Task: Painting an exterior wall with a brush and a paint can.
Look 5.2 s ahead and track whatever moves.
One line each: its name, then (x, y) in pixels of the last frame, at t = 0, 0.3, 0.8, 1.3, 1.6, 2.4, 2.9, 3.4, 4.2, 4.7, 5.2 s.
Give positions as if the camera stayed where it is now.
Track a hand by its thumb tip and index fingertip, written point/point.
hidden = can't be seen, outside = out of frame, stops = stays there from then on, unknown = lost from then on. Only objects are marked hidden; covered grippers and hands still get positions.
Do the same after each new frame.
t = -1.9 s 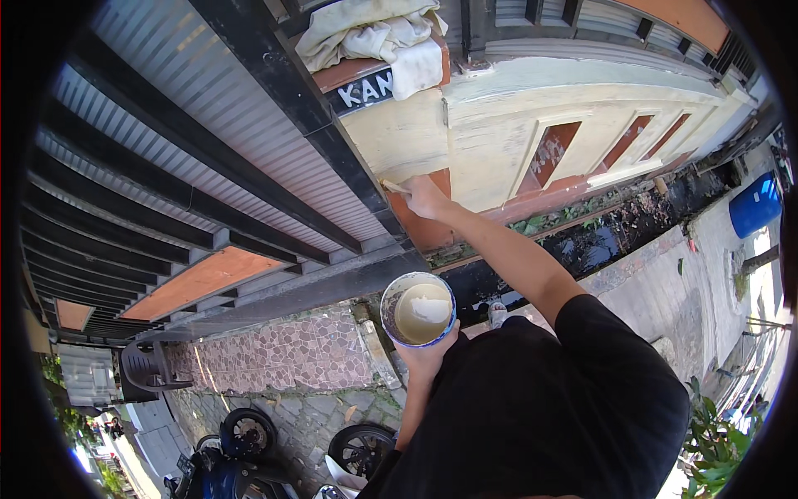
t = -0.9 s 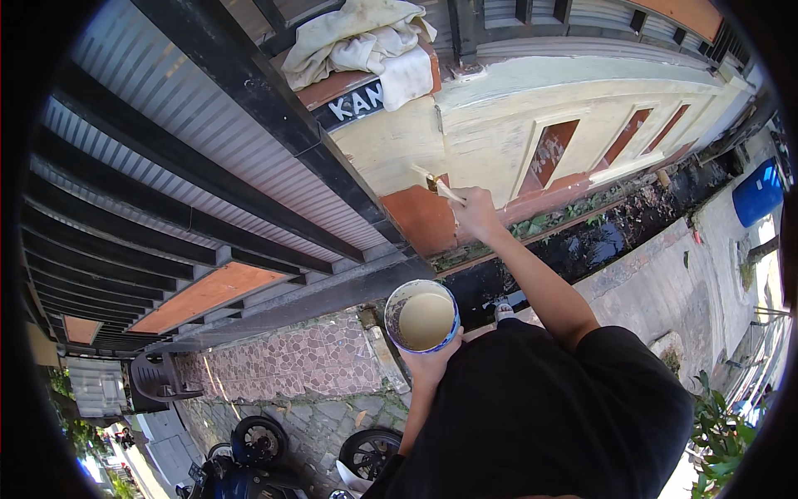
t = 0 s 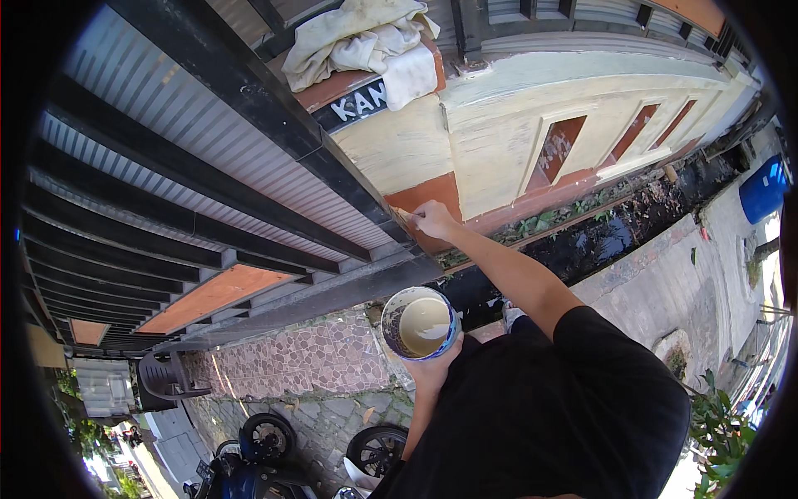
blue can of cream paint: (420, 324) (419, 319) (422, 324) (421, 316) (429, 314) (416, 331) (432, 326) (443, 332) (463, 330) (456, 334) (451, 337)
wooden paintbrush with red tip: (409, 217) (453, 184) (412, 216) (478, 183) (446, 192) (415, 206) (423, 219) (480, 206) (455, 191) (402, 218) (425, 228)
left hand: (461, 335)/(424, 311) (460, 332)/(424, 307) (461, 333)/(428, 313) (462, 328)/(428, 305) (471, 326)/(435, 302) (455, 334)/(422, 317) (470, 331)/(436, 312) (480, 332)/(444, 319) (497, 329)/(464, 316) (496, 332)/(462, 319) (490, 333)/(456, 324)
right hand: (408, 215)/(413, 219) (461, 188)/(463, 185) (423, 218)/(424, 215) (488, 191)/(490, 188) (458, 199)/(461, 196) (428, 211)/(431, 211) (434, 224)/(438, 224) (486, 211)/(491, 210) (465, 197)/(471, 196) (416, 220)/(419, 218) (437, 233)/(440, 233)

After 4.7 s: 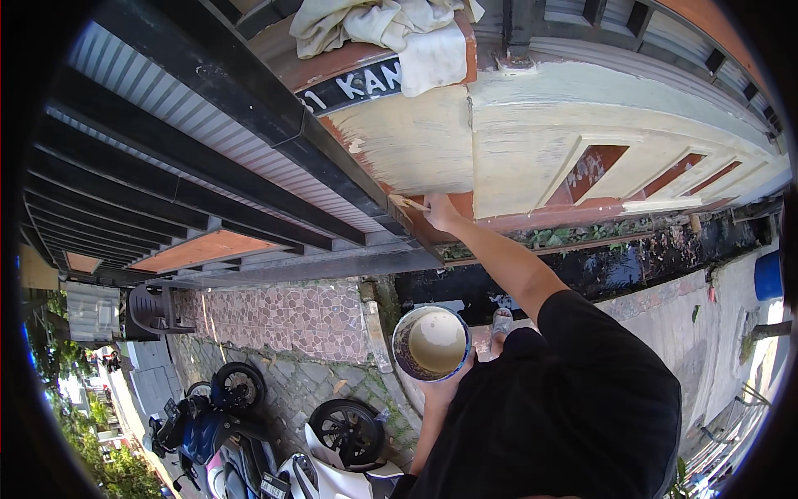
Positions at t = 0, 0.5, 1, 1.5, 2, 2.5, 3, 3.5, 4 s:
wooden paintbrush with red tip: (410, 203) (432, 219) (485, 216) (472, 197) (481, 198) (414, 211) (460, 225) (495, 221) (474, 204)
right hand: (424, 208)/(428, 208) (443, 227)/(447, 228) (491, 225)/(496, 225) (485, 203)/(486, 197) (493, 206)/(495, 205) (431, 218)/(430, 217) (467, 236)/(472, 235) (502, 234)/(504, 235) (485, 219)/(487, 214)

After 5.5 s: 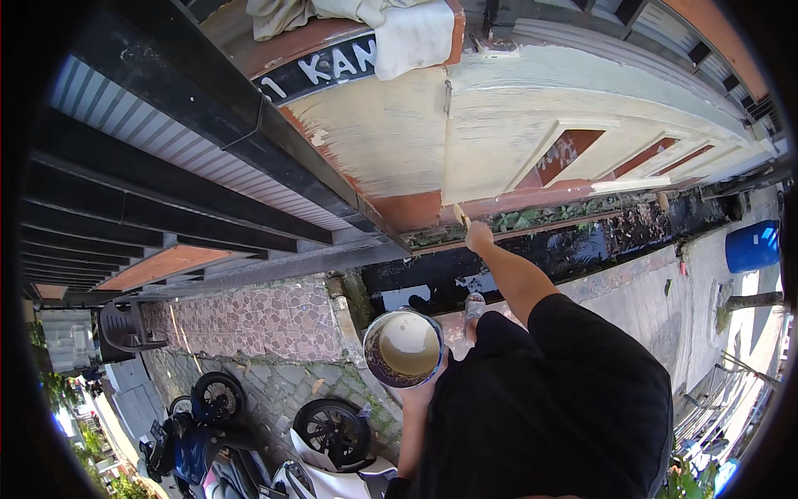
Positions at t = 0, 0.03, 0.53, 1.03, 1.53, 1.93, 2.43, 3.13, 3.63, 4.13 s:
blue can of cream paint: (403, 349) (403, 350) (398, 356) (392, 356) (401, 350) (412, 344) (439, 342) (462, 329) (469, 333) (472, 322)
wooden paintbrush with red tip: (463, 217) (455, 218) (443, 200) (375, 206) (415, 200) (423, 207) (457, 245) (519, 284) (534, 204) (557, 164)
left hand: (444, 350)/(416, 333) (444, 351)/(415, 334) (440, 357)/(408, 340) (439, 356)/(412, 341) (447, 353)/(418, 334) (462, 347)/(433, 324) (487, 348)/(456, 324) (496, 356)/(473, 323) (507, 356)/(480, 324) (511, 340)/(482, 308)
right hand: (470, 231)/(473, 230) (461, 231)/(463, 230) (446, 211)/(454, 208) (387, 215)/(399, 216) (430, 214)/(434, 215) (443, 216)/(444, 216) (462, 254)/(464, 259) (516, 288)/(513, 285) (538, 209)/(540, 206) (558, 174)/(559, 178)

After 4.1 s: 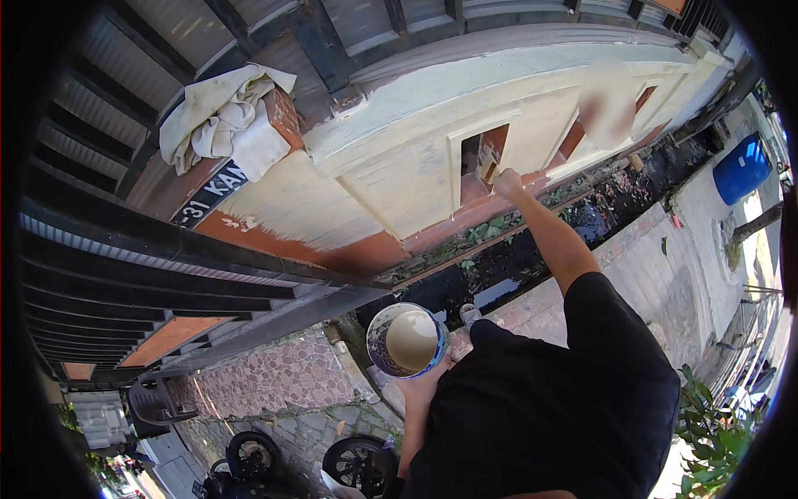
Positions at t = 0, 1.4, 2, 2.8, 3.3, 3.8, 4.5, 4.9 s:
blue can of cream paint: (407, 341) (358, 332) (368, 311) (376, 318) (377, 324) stops
wooden paintbrush with red tip: (491, 170) (431, 269) (342, 307) (360, 316) (357, 334) (374, 336) stops
left hand: (448, 350)/(414, 328) (384, 357)/(336, 321) (390, 328)/(338, 290) (392, 332)/(336, 302) (397, 342)/(342, 307) stops
right hand: (494, 179)/(499, 182) (445, 282)/(447, 284) (371, 308)/(366, 298) (370, 315)/(382, 310) (368, 338)/(373, 330) (369, 336)/(380, 323) (367, 331)/(378, 321) (369, 329)/(378, 324)

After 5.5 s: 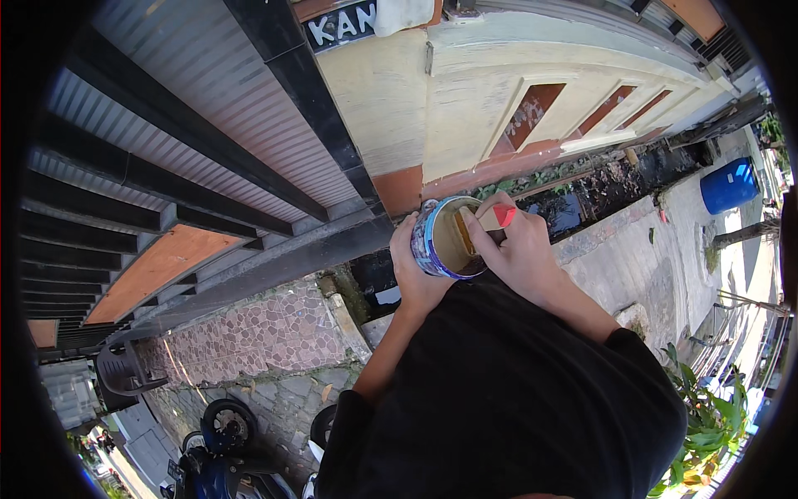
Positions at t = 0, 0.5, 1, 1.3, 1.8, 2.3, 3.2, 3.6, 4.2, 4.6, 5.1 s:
blue can of cream paint: (449, 238) (448, 234) (450, 229) (450, 227) (450, 233) (456, 236) (449, 233) (440, 226) (442, 222) (438, 229) (440, 244)
wooden paintbrush with red tip: (474, 228) (473, 222) (476, 220) (476, 217) (475, 224) (486, 220) (487, 209) (475, 197) (471, 193) (473, 209) (477, 226)
left hand: (467, 259)/(410, 217) (462, 252)/(405, 213) (468, 252)/(410, 209) (469, 252)/(409, 210) (466, 262)/(414, 217) (469, 264)/(422, 216) (465, 258)/(420, 211) (461, 248)/(415, 202) (459, 240)/(412, 200) (461, 251)/(409, 208) (462, 264)/(412, 221)
right hand: (469, 220)/(482, 213) (472, 214)/(484, 210) (478, 213)/(486, 209) (477, 217)/(485, 209) (481, 220)/(487, 223) (486, 229)/(492, 223) (496, 209)/(499, 210) (493, 199)/(492, 199) (486, 206)/(489, 196) (486, 223)/(489, 212) (493, 236)/(496, 226)

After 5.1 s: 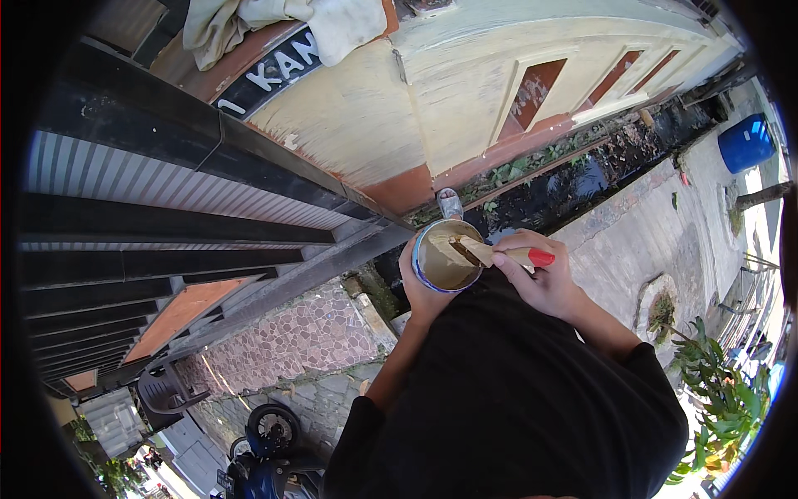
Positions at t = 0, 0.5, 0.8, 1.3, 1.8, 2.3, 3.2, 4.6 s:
blue can of cream paint: (448, 257) (451, 261) (459, 264) (455, 259) (455, 288) (446, 276) (443, 263) (425, 288)
wooden paintbrush with red tip: (478, 251) (495, 250) (501, 251) (490, 244) (495, 292) (487, 270) (485, 255) (408, 199)
left hand: (473, 273)/(416, 237) (480, 278)/(422, 242) (475, 277)/(425, 241) (482, 277)/(426, 238) (476, 306)/(423, 269) (466, 301)/(414, 261) (467, 283)/(414, 244) (439, 291)/(407, 265)
right hand: (495, 260)/(497, 249) (529, 244)/(517, 238) (534, 254)/(525, 241) (523, 242)/(518, 236) (523, 295)/(519, 293) (514, 284)/(513, 274) (504, 266)/(502, 259) (412, 206)/(419, 207)

